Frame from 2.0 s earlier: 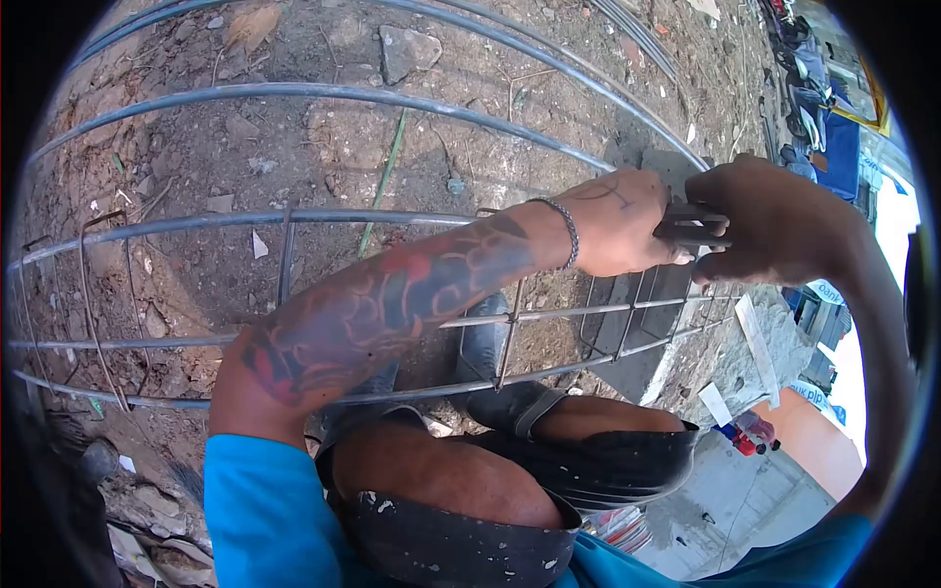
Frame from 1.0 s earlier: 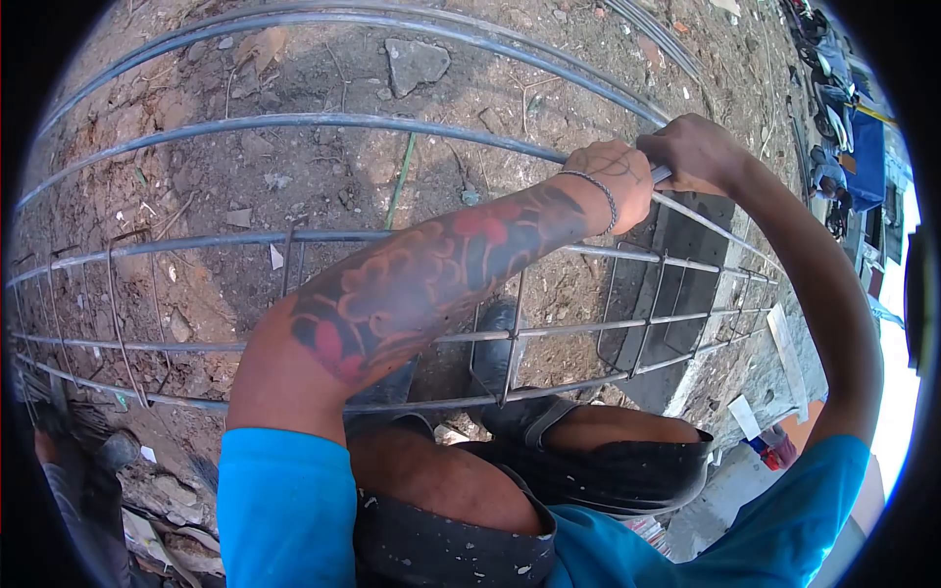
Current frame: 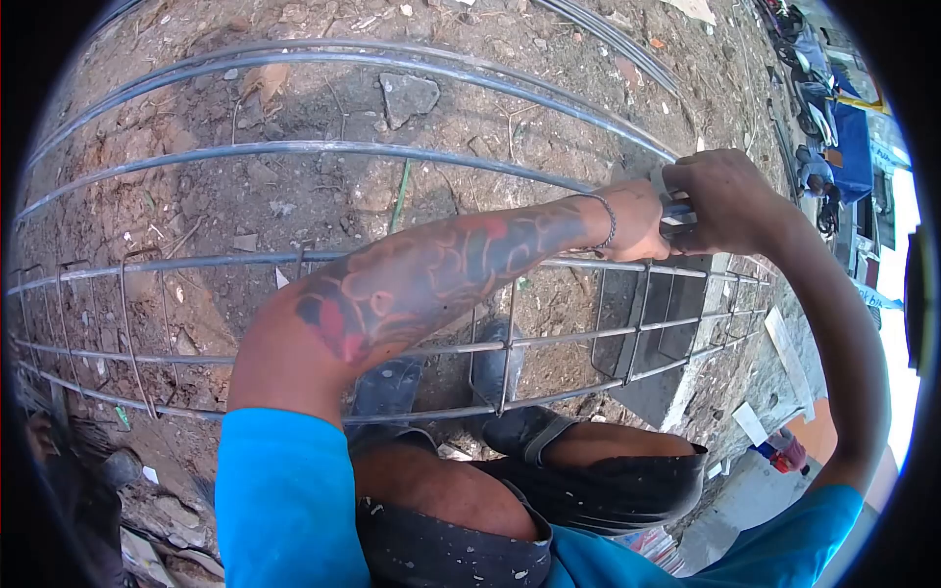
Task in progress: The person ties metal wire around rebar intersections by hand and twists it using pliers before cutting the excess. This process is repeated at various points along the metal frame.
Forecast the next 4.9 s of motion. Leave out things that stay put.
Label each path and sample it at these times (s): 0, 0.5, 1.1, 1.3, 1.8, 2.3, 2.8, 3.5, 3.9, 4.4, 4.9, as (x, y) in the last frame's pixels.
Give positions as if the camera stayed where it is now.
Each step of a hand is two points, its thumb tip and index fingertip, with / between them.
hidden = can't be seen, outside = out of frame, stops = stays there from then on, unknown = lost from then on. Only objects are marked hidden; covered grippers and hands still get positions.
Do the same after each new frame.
long steel tying pliers: (662, 218) (586, 260) (588, 259) (653, 267) (648, 265) (616, 262) (707, 280) (606, 491) (557, 458) (549, 436) (549, 429)
left hand: (663, 261)/(633, 245) (674, 316)/(648, 306) (642, 305)/(627, 277) (663, 274)/(650, 255) (655, 273)/(639, 252) (671, 274)/(651, 250) (590, 278)/(590, 187) (509, 299)/(497, 307) (501, 282)/(485, 296) (405, 500)/(405, 498) (313, 528)/(296, 526)
right hand: (678, 229)/(678, 184) (692, 245)/(701, 228) (690, 260)/(700, 243) (694, 306)/(702, 258) (699, 264)/(699, 256) (699, 269)/(695, 234) (716, 350)/(737, 334) (576, 517)/(585, 502) (542, 481)/(565, 466) (537, 466)/(549, 450) (542, 458)/(554, 450)

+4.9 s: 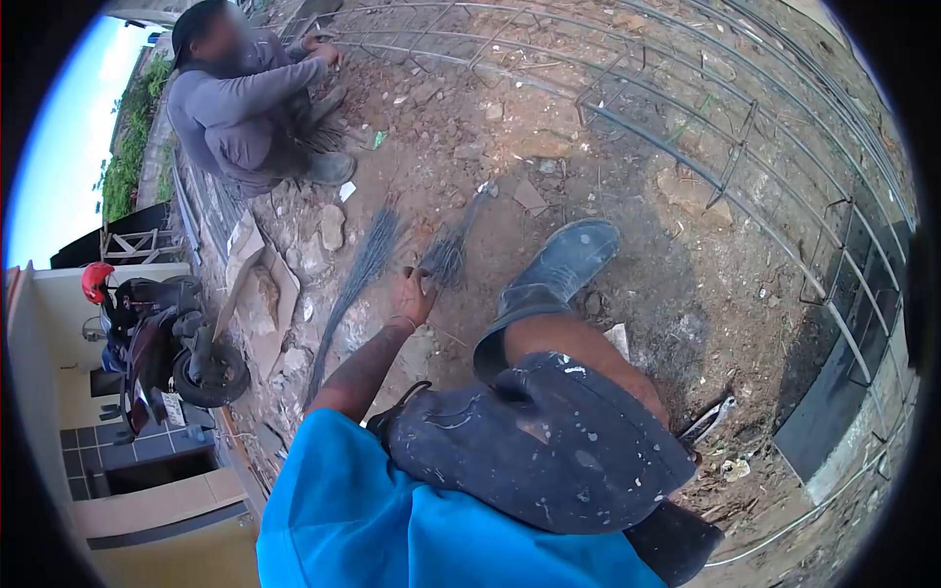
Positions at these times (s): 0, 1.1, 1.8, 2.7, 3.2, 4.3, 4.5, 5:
thin metal tie wire strands: (443, 260) (468, 223) (545, 48) (606, 83) (565, 48) (590, 112) (592, 114) (591, 103)
left hand: (439, 289)/(428, 277) (456, 218)/(458, 216) (569, 55)/(553, 63) (607, 98)/(596, 99) (571, 61)/(560, 61) (592, 75)/(598, 65) (609, 96)/(614, 81) (616, 88)/(610, 82)
right hand: (673, 455)/(690, 455) (689, 361)/(708, 339) (587, 120)/(672, 102) (595, 115)/(688, 107) (603, 86)/(697, 106) (602, 163)/(600, 165) (604, 133)/(599, 131) (591, 120)/(605, 124)

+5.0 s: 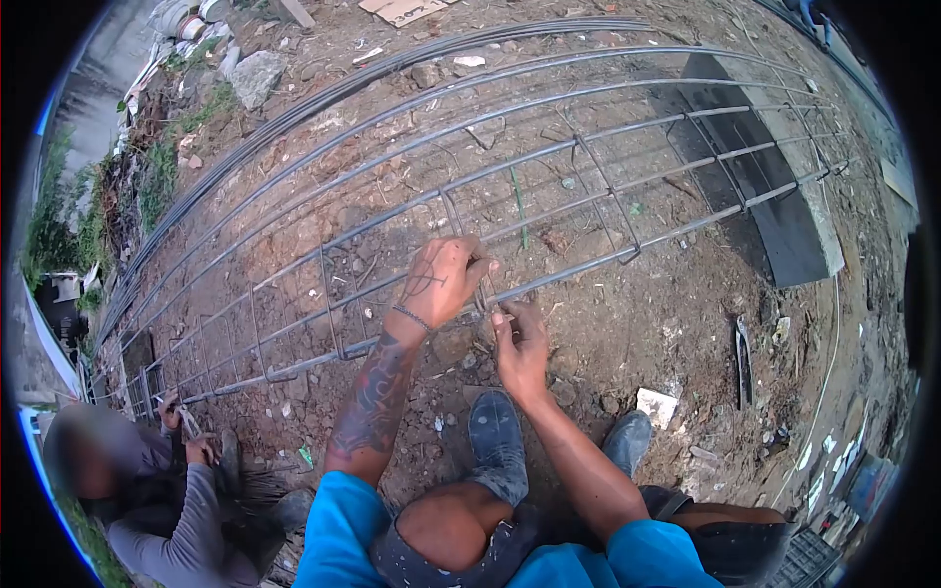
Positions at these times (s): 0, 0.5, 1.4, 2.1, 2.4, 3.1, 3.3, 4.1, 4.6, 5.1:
left hand: (494, 268)/(478, 264) (501, 270)/(480, 273) (483, 289)/(460, 306) (480, 310)/(473, 305) (479, 320)/(475, 316) (472, 322)/(468, 318) (469, 325)/(464, 320) (474, 298)/(476, 302) (471, 311)/(469, 304) (475, 321)/(475, 311)
right hand: (498, 315)/(506, 302) (483, 315)/(490, 307) (489, 315)/(491, 310) (494, 319)/(494, 303) (492, 321)/(493, 313) stops

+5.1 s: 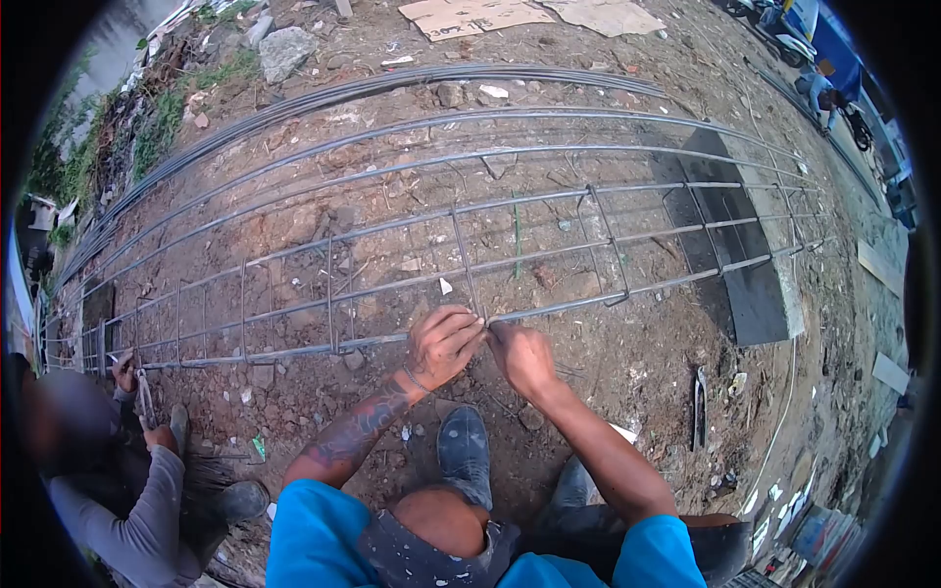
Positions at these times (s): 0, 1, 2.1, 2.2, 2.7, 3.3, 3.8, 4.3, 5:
long steel tying pliers: (698, 407) (698, 407) (698, 407) (698, 407) (698, 407) (698, 407) (701, 398) (700, 411) (544, 401)
thin metal tie wire strands: (484, 326) (467, 311) (456, 347) (449, 357) (467, 348) (460, 315) (469, 318) (482, 333) (492, 355)
left hand: (477, 335)/(481, 324) (471, 319)/(470, 323) (464, 337)/(476, 322) (463, 344)/(475, 325) (455, 332)/(467, 320) (464, 309)/(460, 318) (473, 315)/(471, 321) (474, 317)/(467, 318) (480, 308)/(471, 315)
right hand: (492, 336)/(495, 332) (509, 312)/(525, 299) (487, 328)/(479, 338) (490, 324)/(480, 335) (487, 330)/(492, 338) (468, 341)/(481, 328) (693, 425)/(710, 410) (694, 429)/(699, 429) (561, 463)/(549, 441)

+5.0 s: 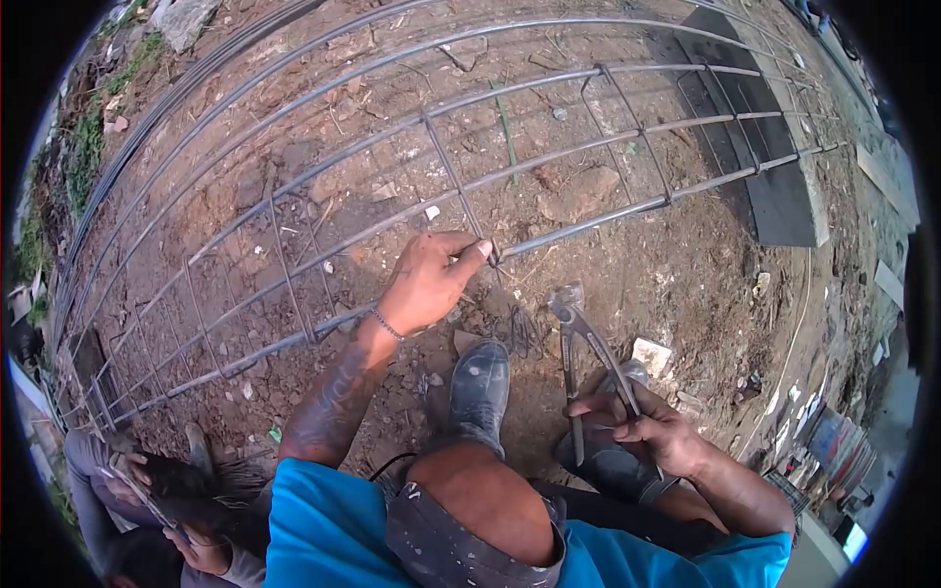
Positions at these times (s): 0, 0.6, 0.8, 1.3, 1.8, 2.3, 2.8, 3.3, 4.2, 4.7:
long steel tying pliers: (591, 360) (509, 353) (507, 351) (509, 354) (510, 356) (560, 338) (566, 360) (545, 370) (545, 357) (537, 346)
thin metal tie wire strands: (513, 306) (498, 280) (498, 280) (495, 273) (494, 266) (572, 246) (533, 268) (521, 289) (483, 349) (491, 371)
left hand: (487, 247)/(475, 255) (485, 244)/(481, 253) (483, 245)/(482, 251) (483, 247)/(480, 255) (482, 245)/(471, 261) (520, 296)/(504, 236) (575, 359)/(584, 348) (505, 290)/(511, 267) (508, 328)/(494, 321) (497, 356)/(490, 336)
right hand: (620, 435)/(602, 409) (531, 419)/(534, 406) (528, 413)/(531, 401) (523, 412)/(527, 402) (515, 405)/(517, 393) (578, 390)/(588, 366) (568, 401)/(570, 393) (572, 405)/(555, 398) (569, 415)/(564, 409) (556, 426)/(562, 413)

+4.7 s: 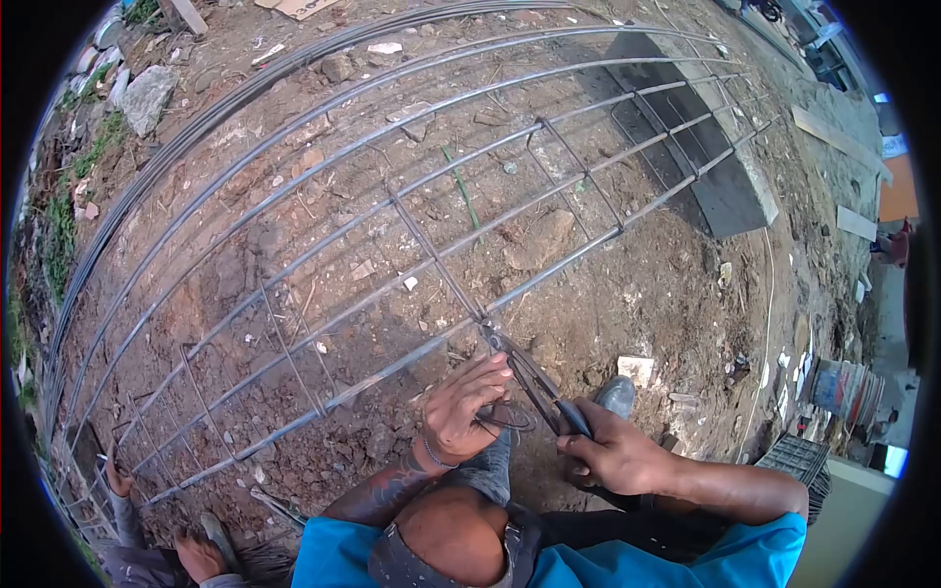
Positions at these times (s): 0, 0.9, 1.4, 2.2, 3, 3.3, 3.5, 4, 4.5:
long steel tying pliers: (532, 385) (560, 380) (526, 354) (559, 370) (549, 360) (565, 378) (583, 365) (564, 342) (573, 343)
thin metal tie wire strands: (500, 415) (553, 313) (547, 310) (490, 356) (498, 320) (529, 321) (574, 331) hidden hidden
left hand: (501, 401)/(493, 385) (531, 399)/(525, 364) (473, 291)/(465, 320) (581, 383)/(582, 372) (582, 389)/(590, 368) (582, 382)/(592, 367) (589, 429)/(603, 420) (530, 365)/(505, 346) (529, 357)/(526, 353)
right hand: (565, 448)/(567, 436) (576, 427)/(599, 429) (559, 395)/(568, 386) (590, 431)/(600, 386) (579, 425)/(599, 397) (601, 427)/(620, 402) (609, 407)/(625, 407) (588, 373)/(597, 362) (602, 357)/(610, 346)

